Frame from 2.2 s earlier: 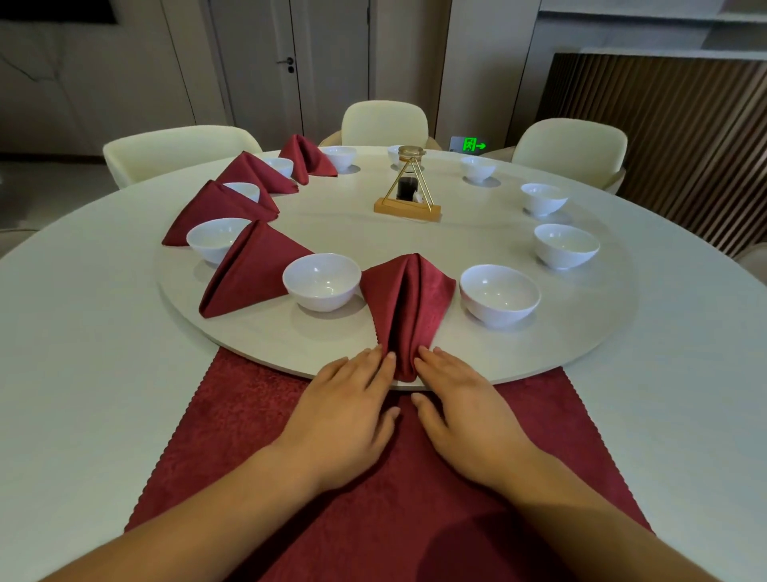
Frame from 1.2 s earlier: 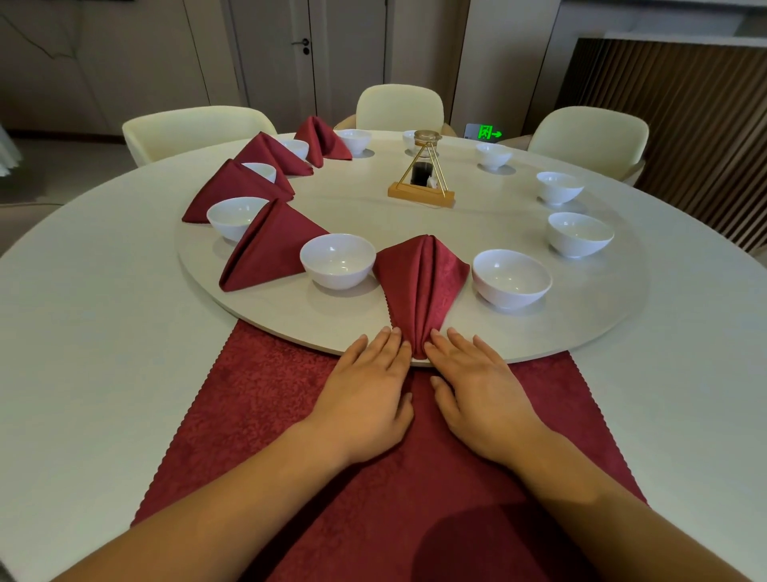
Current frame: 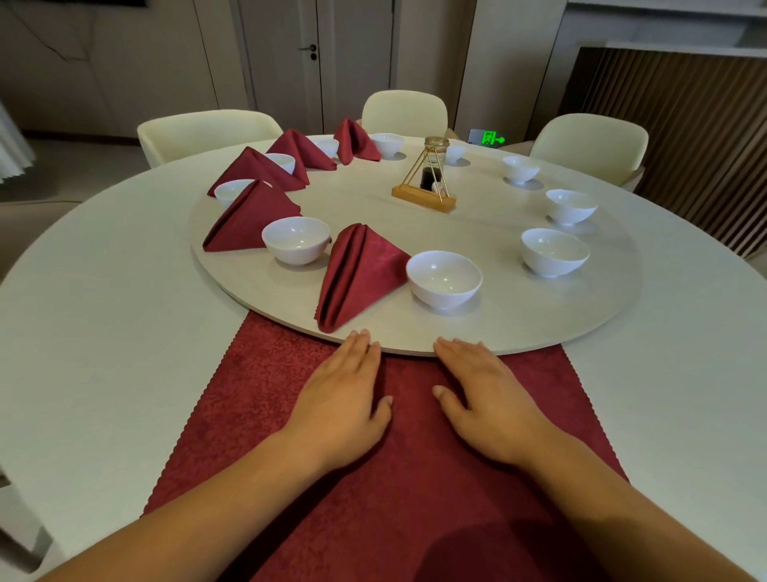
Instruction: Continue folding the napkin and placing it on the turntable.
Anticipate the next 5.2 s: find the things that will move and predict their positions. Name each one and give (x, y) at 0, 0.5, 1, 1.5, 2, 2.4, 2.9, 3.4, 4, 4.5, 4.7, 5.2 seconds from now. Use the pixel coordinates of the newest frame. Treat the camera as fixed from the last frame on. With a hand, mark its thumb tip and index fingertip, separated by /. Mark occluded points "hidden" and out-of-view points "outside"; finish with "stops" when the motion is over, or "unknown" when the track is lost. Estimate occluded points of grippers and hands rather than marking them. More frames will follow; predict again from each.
red cloth napkin: (401, 456) (401, 456) (401, 456) (401, 456) (401, 456) (411, 452) (415, 460) (416, 485) (417, 470) (416, 448) (411, 448) (412, 454)
left hand: (394, 389)/(378, 329) (419, 395)/(408, 331) (388, 387)/(364, 326) (384, 470)/(378, 416) (384, 507)/(377, 443) (453, 558)/(438, 496) (421, 576)/outside outside/(412, 554) (384, 543)/(358, 540) (384, 467)/(368, 436) (373, 443)/(373, 421) (400, 505)/(407, 423)
right hand: (436, 384)/(433, 337) (484, 370)/(495, 329) (453, 375)/(455, 331) (462, 433)/(461, 404) (484, 562)/(489, 546) (480, 507)/(494, 520) (519, 516)/(512, 510) outside (442, 571)/(464, 552) (414, 556)/(421, 504) (413, 506)/(425, 505) (431, 399)/(424, 387)

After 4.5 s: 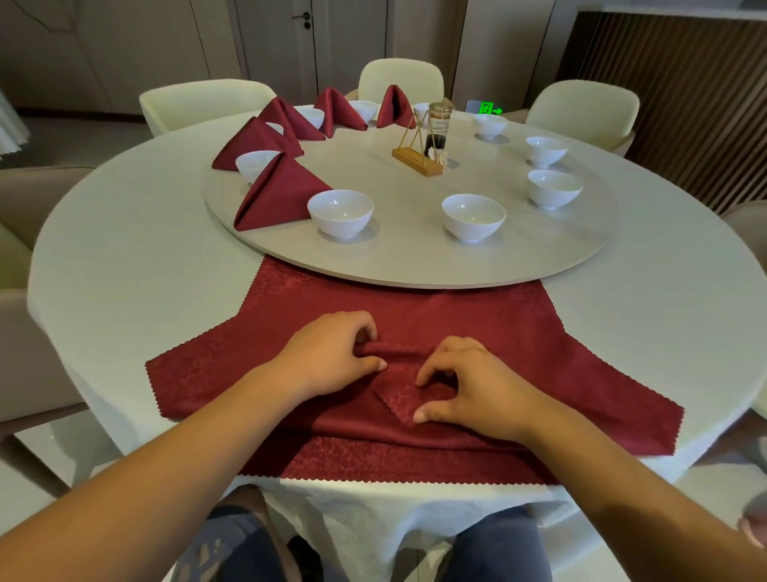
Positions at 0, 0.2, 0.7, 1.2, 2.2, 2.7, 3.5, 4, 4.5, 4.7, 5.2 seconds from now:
red cloth napkin: (413, 366) (410, 365) (410, 371) (409, 349) (404, 332) (404, 332) (408, 354) (411, 355) (423, 354) (397, 354) (399, 357)
left hand: (388, 365)/(374, 343) (378, 345)/(377, 329) (401, 390)/(406, 334) (401, 335)/(393, 309) (387, 342)/(389, 315) (373, 364)/(370, 365) (399, 393)/(392, 342) (396, 395)/(388, 338) (404, 389)/(388, 338) (479, 374)/(482, 332) (509, 397)/(507, 344)
right hand: (412, 421)/(418, 389) (412, 390)/(421, 389) (426, 312)/(419, 305) (401, 350)/(402, 329) (410, 359)/(411, 331) (434, 374)/(432, 368) (438, 392)/(433, 352) (423, 378)/(437, 338) (521, 378)/(538, 341) (526, 379)/(536, 342) (557, 385)/(575, 347)

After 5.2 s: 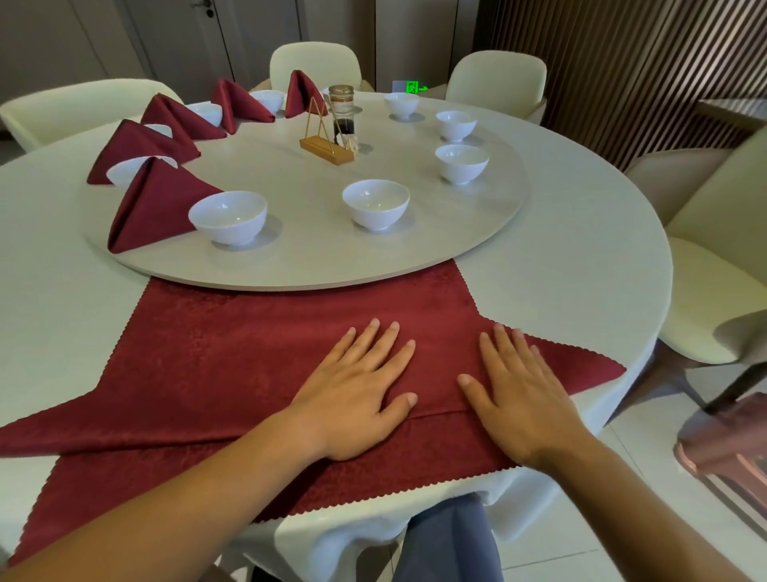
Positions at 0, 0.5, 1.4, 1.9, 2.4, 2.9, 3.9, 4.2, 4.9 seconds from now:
red cloth napkin: (309, 366) (305, 365) (282, 365) (254, 378) (279, 370) (314, 364) (313, 404) (298, 426) (292, 400)
left hand: (414, 393)/(414, 335) (408, 384)/(408, 331) (199, 414)/(219, 348) (112, 415)/(121, 352) (263, 409)/(278, 379) (266, 411)/(277, 382) (323, 460)/(328, 478) (284, 490)/(258, 518) (303, 492)/(313, 409)
right hand: (464, 370)/(483, 326) (416, 373)/(413, 365) (274, 406)/(284, 356) (249, 420)/(271, 356) (270, 419)/(282, 370) (401, 405)/(404, 406) (516, 398)/(518, 407) (506, 349)/(502, 338) (364, 317)/(380, 303)

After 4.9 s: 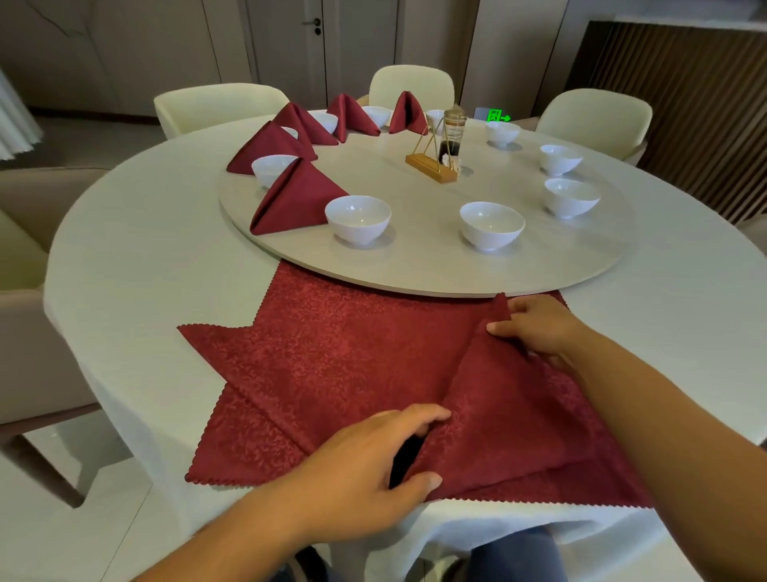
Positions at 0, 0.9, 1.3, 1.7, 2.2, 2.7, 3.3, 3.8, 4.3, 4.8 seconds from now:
left hand: (446, 477)/(459, 404) (440, 490)/(453, 411) (441, 493)/(452, 404) (442, 494)/(453, 405) (443, 494)/(451, 404) (442, 495)/(450, 400) (411, 534)/(423, 483) (467, 503)/(473, 495) (482, 452)/(483, 448) (453, 461)/(464, 443)
right hand: (478, 330)/(488, 320) (481, 328)/(493, 291) (463, 452)/(466, 415) (554, 442)/(538, 387) (453, 344)/(462, 318) (465, 392)/(460, 388) (471, 483)/(466, 483) (517, 466)/(501, 452) (508, 419)/(485, 405) (484, 475)/(477, 446)

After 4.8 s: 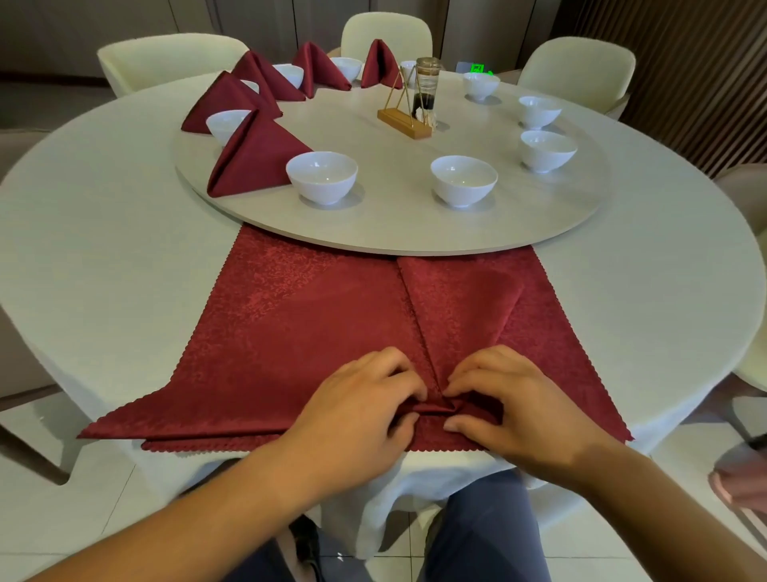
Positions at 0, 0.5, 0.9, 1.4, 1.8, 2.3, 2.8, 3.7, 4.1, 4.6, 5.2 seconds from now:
red cloth napkin: (383, 348) (404, 345) (420, 352) (446, 327) (453, 321) (452, 322) (445, 327) (401, 333) (406, 334) (406, 334) (400, 330)
left hand: (418, 416)/(429, 398) (373, 424)/(410, 417) (392, 414)/(391, 408) (355, 280)/(355, 272) (394, 267)/(363, 253) (397, 301)/(360, 298) (386, 357)/(387, 343) (453, 369)/(443, 328) (420, 392)/(405, 330) (367, 395)/(354, 352) (403, 381)/(405, 316)
right hand: (447, 427)/(442, 400) (513, 401)/(506, 398) (522, 408)/(521, 414) (539, 377)/(547, 397) (529, 374)/(541, 381) (537, 380)/(535, 384) (524, 381)/(520, 385) (488, 383)/(474, 381) (490, 387)/(479, 386) (507, 401)/(477, 386) (465, 386)/(452, 373)

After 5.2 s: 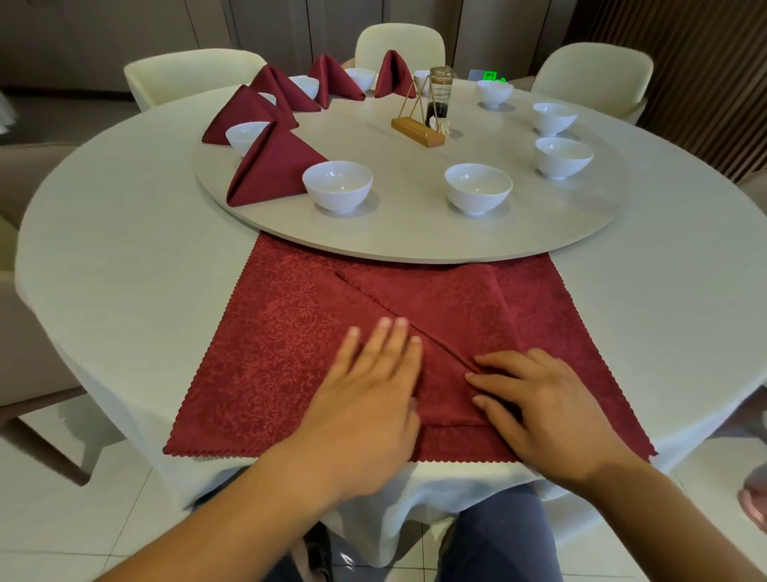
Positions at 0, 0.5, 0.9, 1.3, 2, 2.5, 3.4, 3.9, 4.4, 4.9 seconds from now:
red cloth napkin: (416, 338) (417, 337) (415, 338) (422, 339) (435, 346) (435, 403) (420, 333) (421, 334) (424, 319) (423, 317)
left hand: (419, 390)/(421, 324) (397, 331)/(385, 287) (337, 296)/(324, 265) (460, 423)/(454, 406) (446, 376)/(471, 367) (407, 388)/(414, 378) (352, 300)/(348, 298) (398, 392)/(404, 371) (395, 353)/(393, 338) (385, 347)/(392, 333)
right hand: (481, 395)/(468, 382) (483, 395)/(468, 385) (483, 393)/(467, 383) (491, 434)/(480, 399) (498, 434)/(491, 374) (489, 393)/(500, 414) (474, 296)/(467, 279) (468, 401)/(461, 388) (467, 344)/(457, 338) (464, 347)/(462, 342)

